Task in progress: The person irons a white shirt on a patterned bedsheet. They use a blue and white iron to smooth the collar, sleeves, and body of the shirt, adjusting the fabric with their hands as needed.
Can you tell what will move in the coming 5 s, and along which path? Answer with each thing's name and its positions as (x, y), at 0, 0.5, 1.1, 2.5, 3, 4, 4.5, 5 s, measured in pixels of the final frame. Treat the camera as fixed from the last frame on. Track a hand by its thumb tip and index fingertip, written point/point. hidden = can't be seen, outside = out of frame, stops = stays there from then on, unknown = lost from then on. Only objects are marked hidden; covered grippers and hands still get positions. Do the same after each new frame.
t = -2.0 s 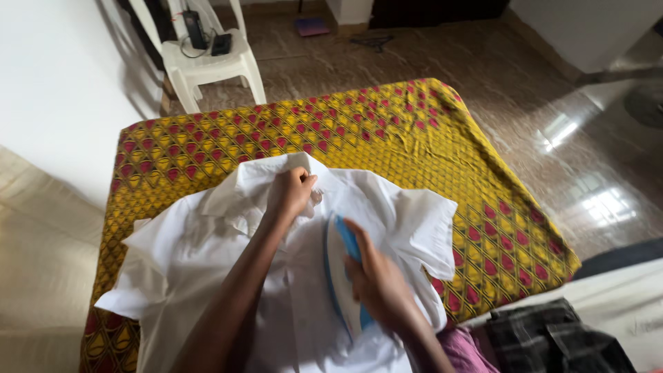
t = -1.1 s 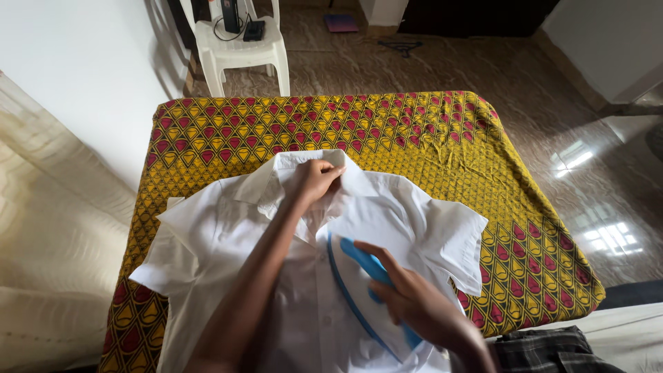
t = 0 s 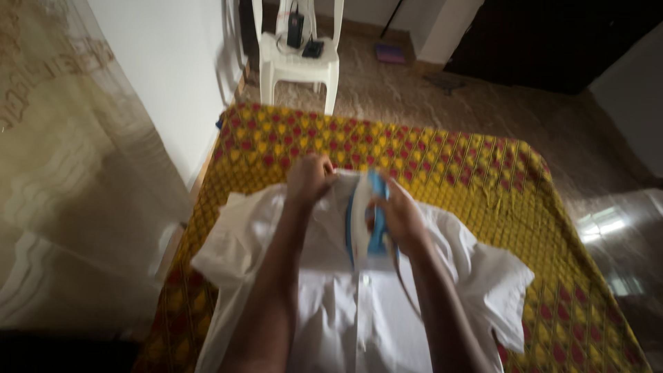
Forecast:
blue and white iron: (369, 218) (365, 216) (352, 196) (360, 207) (446, 155) (443, 270) (438, 238) (427, 264)
white short-sleeved shirt: (357, 282) (355, 276) (350, 271) (355, 269) (355, 262) (357, 271) stops
left hand: (338, 175)/(328, 174) (336, 174)/(329, 177) (318, 175)/(319, 175) (323, 173)/(317, 179) (351, 177)/(342, 169) (396, 202)/(382, 200) (398, 200)/(384, 188) (401, 200)/(388, 190)
right hand: (374, 197)/(380, 170) (368, 197)/(370, 170) (353, 174)/(355, 149) (355, 191)/(356, 165) (461, 153)/(486, 119) (447, 253)/(461, 231) (443, 217)/(457, 197) (435, 243)/(447, 223)

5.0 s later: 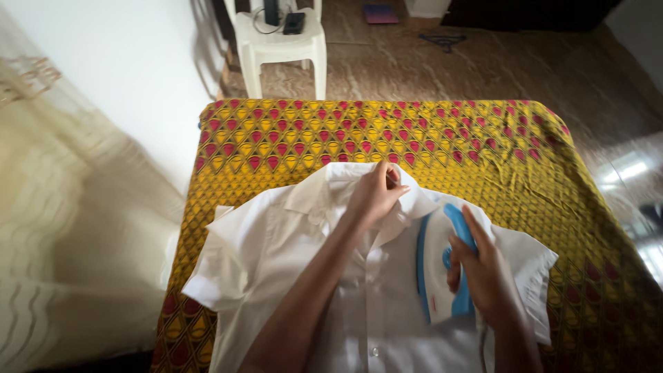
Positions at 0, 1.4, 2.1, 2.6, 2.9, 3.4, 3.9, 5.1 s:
blue and white iron: (443, 262) (309, 285) (315, 292) (298, 301) (300, 252) (274, 285) (245, 268) (211, 270)
white short-sleeved shirt: (368, 275) (376, 285) (376, 298) (365, 312) (357, 308) (355, 296) (365, 299) (363, 306)
left hand: (408, 189)/(392, 179) (213, 226)/(231, 206) (170, 242)/(161, 246) (165, 255)/(147, 238) (156, 254)/(140, 242) (157, 255)/(143, 246) (205, 289)/(154, 276) (204, 339)/(198, 347)
right hand: (452, 240)/(464, 213) (303, 264)/(295, 232) (303, 264)/(295, 233) (285, 289)/(277, 244) (289, 229)/(294, 197) (259, 273)/(250, 236) (223, 254)/(210, 227) (200, 277)/(188, 241)

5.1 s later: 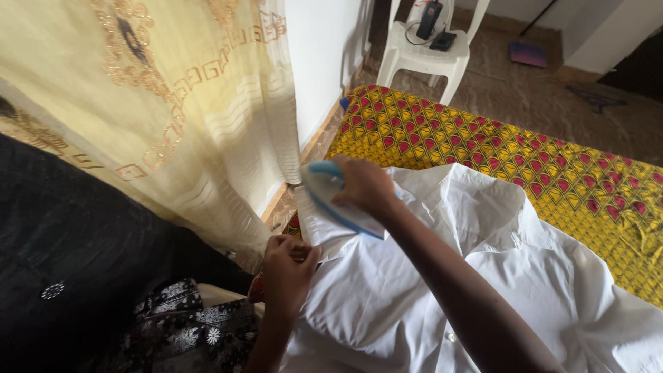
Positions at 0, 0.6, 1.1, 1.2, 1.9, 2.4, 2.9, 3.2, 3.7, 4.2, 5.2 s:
blue and white iron: (342, 199) (376, 175) (406, 260) (404, 286) (391, 286) (550, 358) (555, 290) (542, 275) (531, 295) outside outside
white short-sleeved shirt: (456, 282) (464, 286) (464, 283) (463, 283) (438, 288) (468, 300) (447, 291) (460, 291) (452, 278) (479, 290) (516, 306)
left hand: (318, 247)/(309, 252) (327, 241)/(313, 241) (325, 194)/(302, 190) (324, 189)/(299, 179) (307, 187)/(292, 186) (430, 223)/(422, 199) (521, 217)/(500, 218) (525, 217)/(503, 222) (515, 209)/(495, 210) (529, 214)/(512, 204) (626, 292)/(623, 282)
right hand: (333, 201)/(335, 171) (371, 175)/(375, 146) (408, 252)/(403, 208) (401, 276)/(397, 228) (389, 278)/(386, 231) (553, 347)/(586, 309) (571, 273)/(596, 248) (554, 258)/(588, 235) (536, 286)/(569, 254) (549, 369)/(566, 314) outside

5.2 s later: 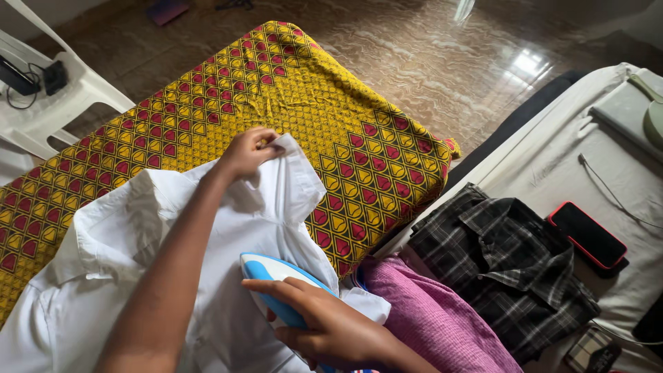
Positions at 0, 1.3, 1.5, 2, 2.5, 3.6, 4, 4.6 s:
blue and white iron: (290, 300) (278, 308) (290, 312) (317, 232) (319, 222) (343, 217) (235, 283) (221, 268)
white short-sleeved shirt: (186, 278) (157, 307) (146, 312) (150, 299) (129, 306) (129, 294) (147, 294) (132, 301)
left hand: (284, 153)/(281, 145) (330, 206)/(328, 190) (303, 163)/(292, 133) (268, 148)/(258, 148) (260, 152)/(251, 155) (228, 147)/(223, 147) (224, 170)/(213, 161) (200, 180)/(180, 161)
right hand: (277, 337)/(246, 283) (273, 343)/(242, 287) (292, 336)/(266, 274) (311, 224)/(300, 182) (317, 210)/(305, 169) (334, 211)/(332, 168) (239, 296)/(220, 254) (218, 270)/(204, 226)

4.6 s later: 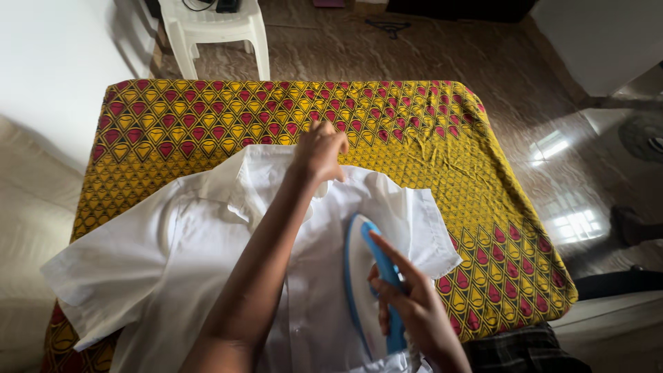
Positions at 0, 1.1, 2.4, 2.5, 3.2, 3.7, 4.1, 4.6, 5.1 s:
blue and white iron: (375, 285) (364, 301) (337, 310) (308, 271) (265, 222) (309, 187) (372, 251) (384, 295) (368, 311)
white short-sleeved shirt: (282, 265) (283, 263) (269, 302) (271, 291) (272, 271) (250, 266) (257, 258) (277, 267) (275, 271)
left hand: (342, 177)/(340, 153) (325, 165)/(315, 173) (269, 169)/(261, 160) (247, 175)/(232, 169) (237, 189)/(230, 176) (254, 156)/(229, 141) (244, 143)/(242, 137) (289, 164)/(287, 128) (283, 130)/(281, 125)
right hand: (375, 286)/(371, 235) (365, 311)/(361, 256) (355, 313)/(347, 256) (322, 260)/(318, 214) (267, 197)/(274, 165) (327, 170)/(347, 126) (393, 241)/(401, 190) (398, 290)/(398, 242) (390, 303)/(385, 243)

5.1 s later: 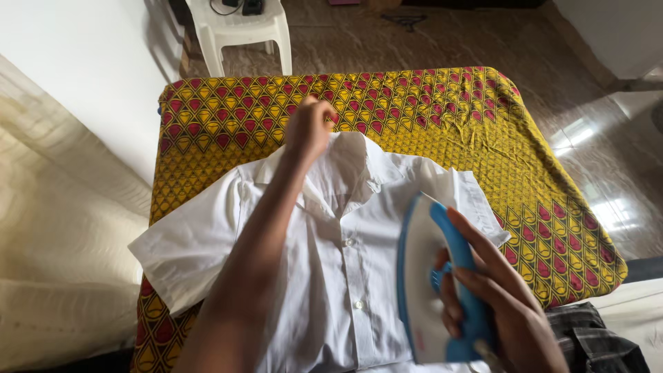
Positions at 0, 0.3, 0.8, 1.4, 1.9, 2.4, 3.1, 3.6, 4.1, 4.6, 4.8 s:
blue and white iron: (440, 282) (353, 209) (314, 187) (312, 197) (313, 197) (313, 191) (300, 223) (301, 217) (290, 253) (308, 198) (301, 205)
white short-sleeved shirt: (340, 253) (340, 253) (331, 245) (329, 242) (331, 244) (333, 240) (326, 236) (329, 238) (322, 244) (334, 246) (333, 245)
left hand: (331, 120)/(329, 115) (279, 142)/(271, 133) (291, 155)/(278, 147) stops
right hand: (466, 273)/(452, 219) (372, 189)/(379, 147) (322, 163)/(336, 133) (317, 177)/(331, 145) (319, 175)/(335, 145) (314, 163)/(313, 155) (296, 199)/(298, 195) (301, 192)/(304, 185) (288, 235)/(290, 222) (308, 175)/(307, 164) (302, 180)/(302, 167)

